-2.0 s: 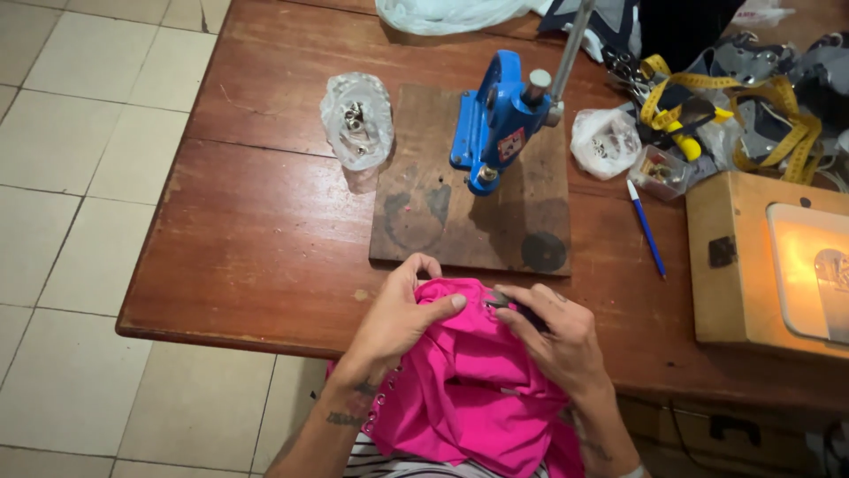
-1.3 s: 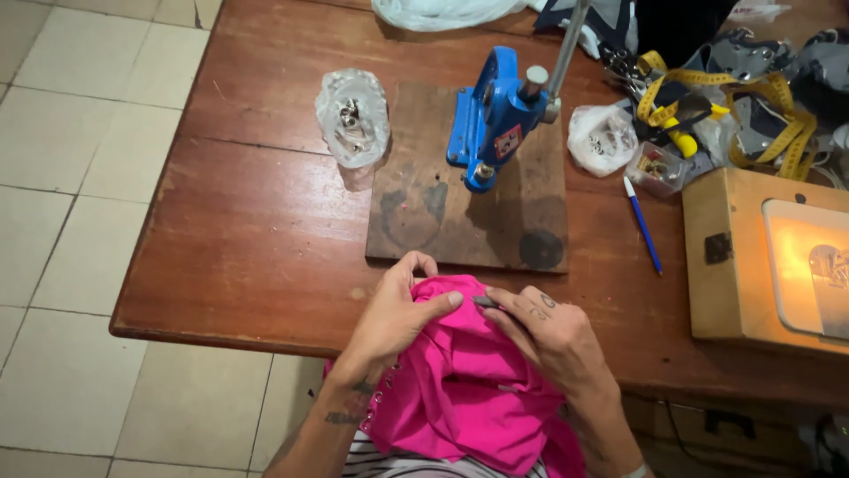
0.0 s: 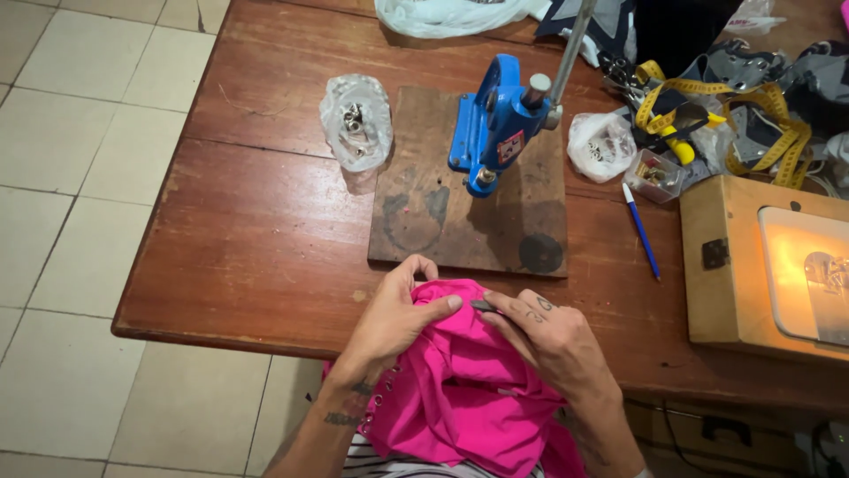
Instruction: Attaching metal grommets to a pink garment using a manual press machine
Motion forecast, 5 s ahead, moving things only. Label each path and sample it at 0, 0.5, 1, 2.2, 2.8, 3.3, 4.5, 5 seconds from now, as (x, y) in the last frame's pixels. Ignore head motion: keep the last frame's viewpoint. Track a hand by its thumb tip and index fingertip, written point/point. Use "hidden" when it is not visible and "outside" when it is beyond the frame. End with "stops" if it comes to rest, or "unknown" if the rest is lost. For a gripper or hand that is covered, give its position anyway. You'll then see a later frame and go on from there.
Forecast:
pink garment: (459, 384) (458, 384) (459, 383) (459, 384) (457, 384) (458, 386) (475, 398) (470, 397)
dark thread snips: (494, 311) (491, 311) (499, 310) (494, 310) (489, 310) (511, 305) (612, 278) (612, 278)
left hand: (460, 297)/(436, 286) (459, 296)/(437, 288) (459, 298)/(435, 286) (460, 299)/(435, 287) (461, 298)/(436, 287) (459, 298)/(434, 287) (488, 327)/(454, 289) (480, 316)/(450, 291)
right hand: (488, 321)/(486, 289) (484, 319)/(486, 291) (491, 322)/(488, 293) (485, 320)/(482, 291) (481, 320)/(478, 291) (493, 309)/(494, 284) (486, 302)/(480, 313) (487, 299)/(477, 315)

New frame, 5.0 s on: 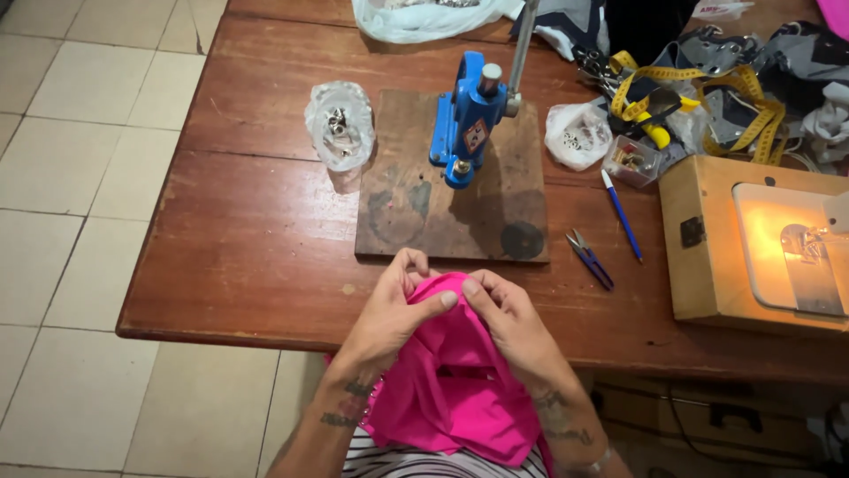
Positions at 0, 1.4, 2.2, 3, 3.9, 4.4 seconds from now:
pink garment: (451, 376) (447, 371) (418, 362) (427, 362) (442, 357) (453, 362)
left hand: (457, 298)/(428, 276) (442, 277)/(428, 267) (416, 275)/(401, 269) (415, 273)/(399, 268) (415, 272)/(399, 267) (444, 274)/(444, 258)
right hand: (464, 282)/(456, 298) (455, 271)/(453, 289) (347, 128)/(347, 131) (382, 177)/(384, 163) (470, 179)/(484, 160) (521, 250)/(500, 266)

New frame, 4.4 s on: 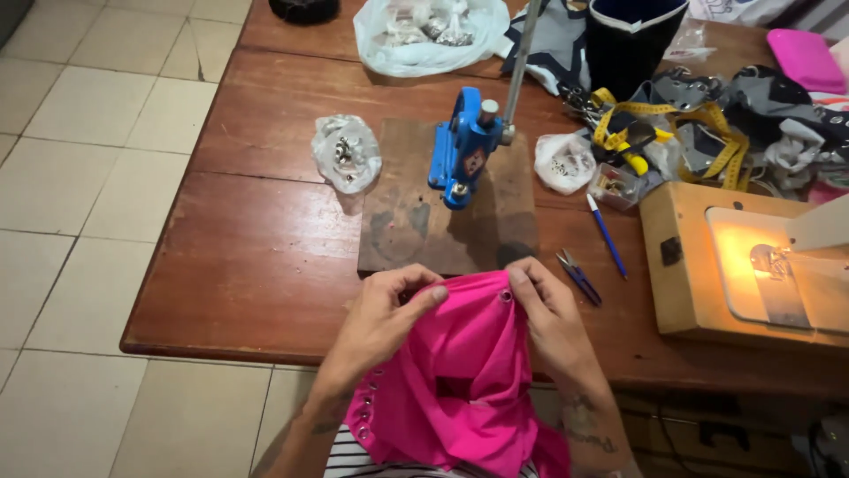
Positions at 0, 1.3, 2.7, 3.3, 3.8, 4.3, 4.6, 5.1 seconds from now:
pink garment: (454, 374) (448, 309) (443, 304) (443, 305) (444, 307) stops
left hand: (446, 291)/(445, 276) (444, 176)/(448, 157) (459, 192)/(461, 175) stops
right hand: (517, 269)/(497, 284) (467, 170)/(470, 180) (462, 163)/(463, 171) (465, 167)/(467, 175) (465, 171)/(466, 177) (545, 157)/(546, 153) (566, 172)/(562, 165) (555, 162)/(555, 155)

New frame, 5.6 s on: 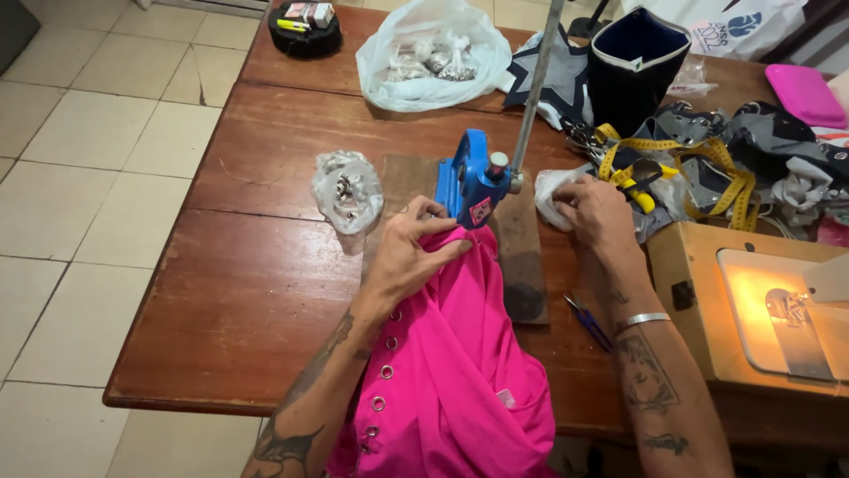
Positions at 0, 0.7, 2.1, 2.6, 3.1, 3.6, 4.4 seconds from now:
left hand: (465, 244)/(463, 224) (463, 242)/(462, 231) (463, 247)/(462, 230) (462, 247)/(464, 230) (464, 246)/(465, 228) (456, 243)/(462, 225) outside
right hand: (553, 207)/(554, 196) (487, 232)/(493, 226) (486, 240)/(484, 234) (468, 238)/(469, 231) (460, 238)/(468, 228) (464, 242)/(471, 229) (469, 237)/(476, 230)

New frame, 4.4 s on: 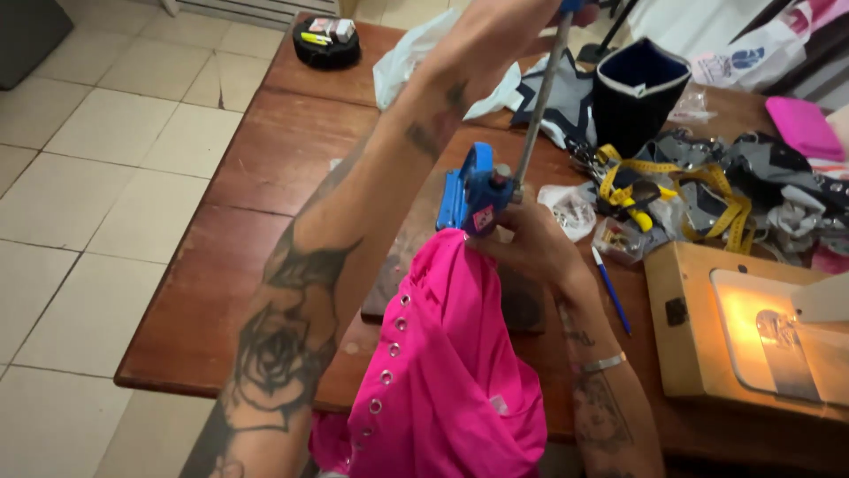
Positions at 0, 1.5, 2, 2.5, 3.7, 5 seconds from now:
pink garment: (444, 365) (429, 376) (429, 371) (451, 404) (448, 367) outside
metal lever of the blue grommet press: (544, 90) (520, 273) (505, 287) (519, 262) (535, 147) (535, 147)
left hand: outside (565, 416)/(572, 397) (490, 330)/(465, 353) (566, 374)/(565, 363) (424, 228)/(430, 234) (410, 464)/outside
right hand: (471, 239)/(478, 233) (461, 242)/(481, 243) (458, 239)/(477, 242) (493, 244)/(492, 221) (484, 223)/(482, 224) outside

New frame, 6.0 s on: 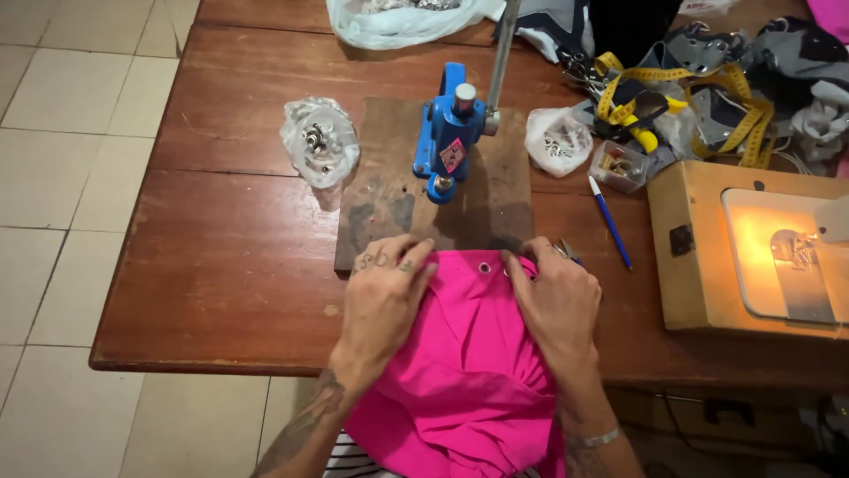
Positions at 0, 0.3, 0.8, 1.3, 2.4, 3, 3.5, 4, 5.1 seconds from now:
pink garment: (460, 365) (464, 371) (462, 373) (460, 382) (449, 368) (441, 400) (436, 414) (431, 422) (442, 429)
dark thread snips: (572, 258) (568, 267) (579, 257) (516, 266) (538, 285) (506, 340) (488, 362) (488, 363) (494, 367)
left hand: (431, 266)/(431, 243) (443, 272)/(444, 252) (442, 272)/(443, 264) (433, 277)/(440, 257) (436, 269)/(431, 261) (438, 315)/(422, 299) (452, 341)/(430, 324) (455, 345)/(429, 331) (463, 348)/(437, 336)
right hand: (507, 258)/(524, 258) (558, 265)/(565, 251) (585, 255)/(590, 248) (482, 265)/(472, 262) (520, 284)/(514, 255) (509, 352)/(499, 336) (476, 380)/(489, 353) (478, 381)/(490, 356) (483, 383)/(495, 359)

